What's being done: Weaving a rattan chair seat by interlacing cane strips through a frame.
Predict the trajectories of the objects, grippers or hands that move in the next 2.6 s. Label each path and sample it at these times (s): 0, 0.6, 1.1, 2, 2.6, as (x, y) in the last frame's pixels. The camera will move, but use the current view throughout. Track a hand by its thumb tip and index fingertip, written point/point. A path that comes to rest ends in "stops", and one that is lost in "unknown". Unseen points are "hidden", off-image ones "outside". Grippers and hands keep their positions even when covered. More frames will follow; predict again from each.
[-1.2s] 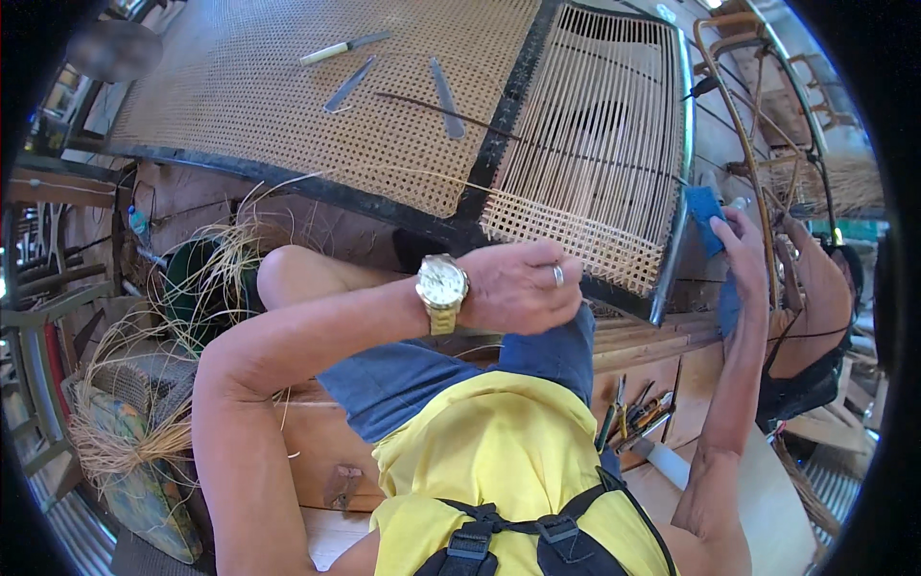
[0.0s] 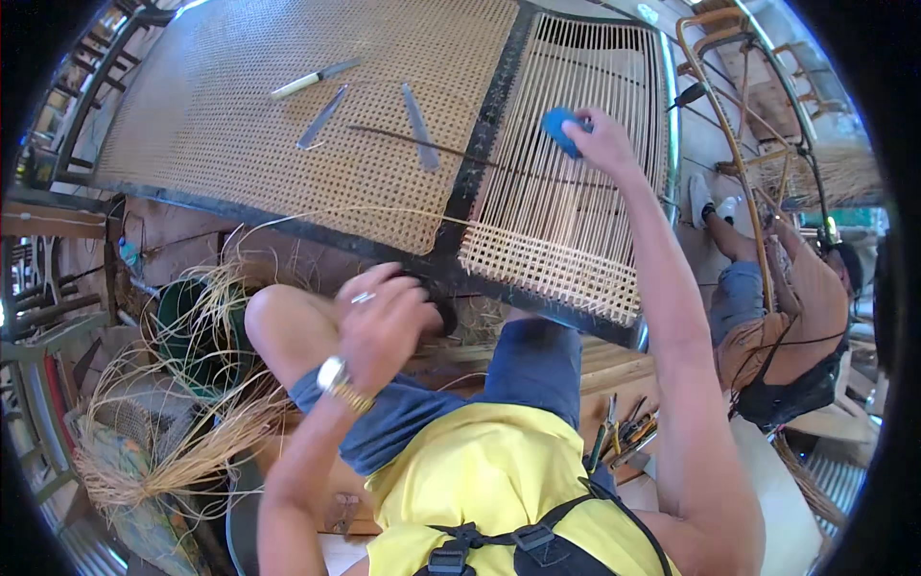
blue sponge: (563, 130) (467, 81) (455, 122) stops
single long cane strip: hidden hidden hidden (308, 453) (340, 436)
left hand: (428, 313)/(426, 296) (331, 419)/(306, 413) (215, 408)/(221, 406) (250, 467)/(247, 448) (283, 439)/(286, 416)
right hand: (547, 154)/(552, 144) (467, 85)/(486, 71) (353, 309)/(346, 303) (337, 454)/(332, 451) (399, 436)/(402, 429)

